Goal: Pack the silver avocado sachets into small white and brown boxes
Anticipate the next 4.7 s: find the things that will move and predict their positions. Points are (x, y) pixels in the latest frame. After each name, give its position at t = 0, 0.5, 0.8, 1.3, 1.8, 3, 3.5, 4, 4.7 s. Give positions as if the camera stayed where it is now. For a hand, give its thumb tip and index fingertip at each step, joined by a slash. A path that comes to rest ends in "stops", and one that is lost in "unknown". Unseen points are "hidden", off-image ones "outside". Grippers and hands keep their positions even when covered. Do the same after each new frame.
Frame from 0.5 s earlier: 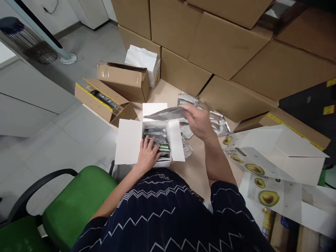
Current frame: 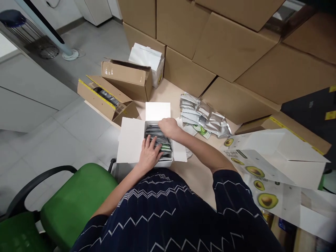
silver avocado sachet: (206, 111) (206, 111) (205, 110) (205, 109) (201, 99) (153, 128) (152, 129) hidden hidden

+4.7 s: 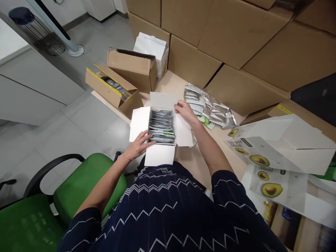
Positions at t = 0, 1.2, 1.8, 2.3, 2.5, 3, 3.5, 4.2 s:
white avocado-print box: (161, 129) (161, 127) (161, 126) (164, 125) (165, 125) (164, 124) (163, 112) hidden
left hand: (148, 148)/(155, 143) (149, 136)/(139, 123) (145, 137)/(137, 121) (152, 137)/(155, 123) (153, 137)/(154, 122) (163, 149)/(162, 135) (158, 131)/(158, 123) unknown
right hand: (174, 107)/(171, 105) (169, 118)/(169, 121) (175, 122)/(185, 103) (170, 124)/(175, 105) (170, 127)/(169, 119) (171, 128)/(170, 114) (162, 125)/(165, 115) (198, 120)/(196, 115)

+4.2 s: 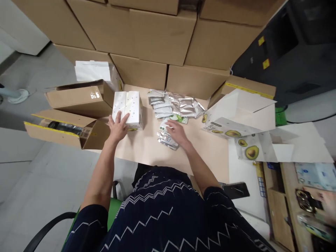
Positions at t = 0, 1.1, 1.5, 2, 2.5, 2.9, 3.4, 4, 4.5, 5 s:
white avocado-print box: (239, 115) (210, 135) (210, 156) (201, 166) (148, 140) (123, 144) (102, 171) (142, 157) (168, 145) (168, 146)
silver avocado sachet: (167, 140) (167, 140) (167, 140) (167, 140) (167, 140) (167, 139) (167, 139) (196, 146) (202, 139) (170, 163)
right hand: (168, 125)/(165, 122) (210, 156)/(204, 152) (198, 171)/(192, 163) (219, 180)/(207, 169) (170, 143)/(159, 141) (146, 147)/(142, 144) (166, 140)/(169, 130) (193, 143)/(191, 138) (203, 140)/(199, 132) (171, 161)/(170, 163)

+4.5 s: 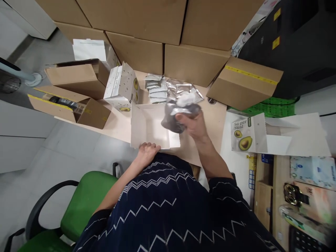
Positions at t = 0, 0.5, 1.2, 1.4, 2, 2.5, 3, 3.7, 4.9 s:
white avocado-print box: (156, 128) (155, 128) (151, 128) (149, 128) (149, 128) (149, 127) (148, 130) (148, 130) (148, 127)
silver avocado sachet: (178, 116) (157, 145) (155, 144) (153, 144) (149, 145) (153, 145) hidden hidden hidden
silver avocado sachet: hidden (158, 100) (158, 100) (158, 100) (157, 99) (174, 75) (147, 133) (153, 142) (154, 140)
left hand: (155, 150)/(156, 151) (149, 150)/(153, 149) (145, 152)/(151, 144) (145, 152)/(151, 144) (151, 150)/(153, 144) (151, 150)/(153, 144) (151, 150)/(151, 142) (151, 150)/(149, 138) (151, 150)/(151, 141)
right hand: (176, 115)/(176, 109) (157, 143)/(156, 144) (159, 124)/(157, 126) (171, 94)/(170, 96) (167, 94)/(166, 97) (197, 80)/(195, 84) (152, 126)/(153, 129) (155, 138)/(156, 141) (158, 98)/(157, 93)

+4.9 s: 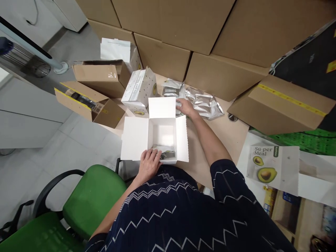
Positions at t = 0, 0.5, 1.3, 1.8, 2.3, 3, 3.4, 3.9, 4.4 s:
silver avocado sachet: (178, 107) (180, 111) (157, 152) (160, 154) (162, 144) (161, 144) (164, 148) hidden hidden
silver avocado sachet: hidden hidden (172, 86) (172, 86) (172, 86) (173, 86) (197, 94) (156, 132) (156, 142)
right hand: (176, 106)/(175, 101) (183, 107)/(179, 105) (168, 145)/(166, 145) (168, 149)/(167, 151) (179, 95)/(179, 99) (181, 90)/(178, 89) (220, 105)/(208, 102) (171, 130)/(164, 132) (164, 142)/(158, 136)

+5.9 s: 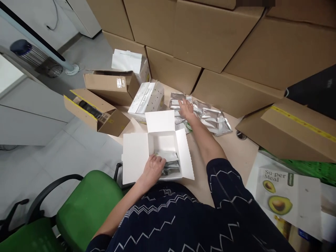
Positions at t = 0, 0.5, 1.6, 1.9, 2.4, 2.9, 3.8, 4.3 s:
silver avocado sachet: (178, 101) (186, 99) (167, 157) (169, 155) (168, 153) (169, 154) hidden hidden
silver avocado sachet: hidden (181, 114) (181, 114) (181, 114) (181, 112) (198, 115) (167, 154) (168, 155)
right hand: (181, 110)/(179, 101) (191, 101)/(188, 98) (169, 159)/(168, 159) (181, 117)/(179, 115) (184, 121)/(181, 116) (216, 125)/(208, 118) (170, 152)/(168, 151) (167, 149)/(164, 150)

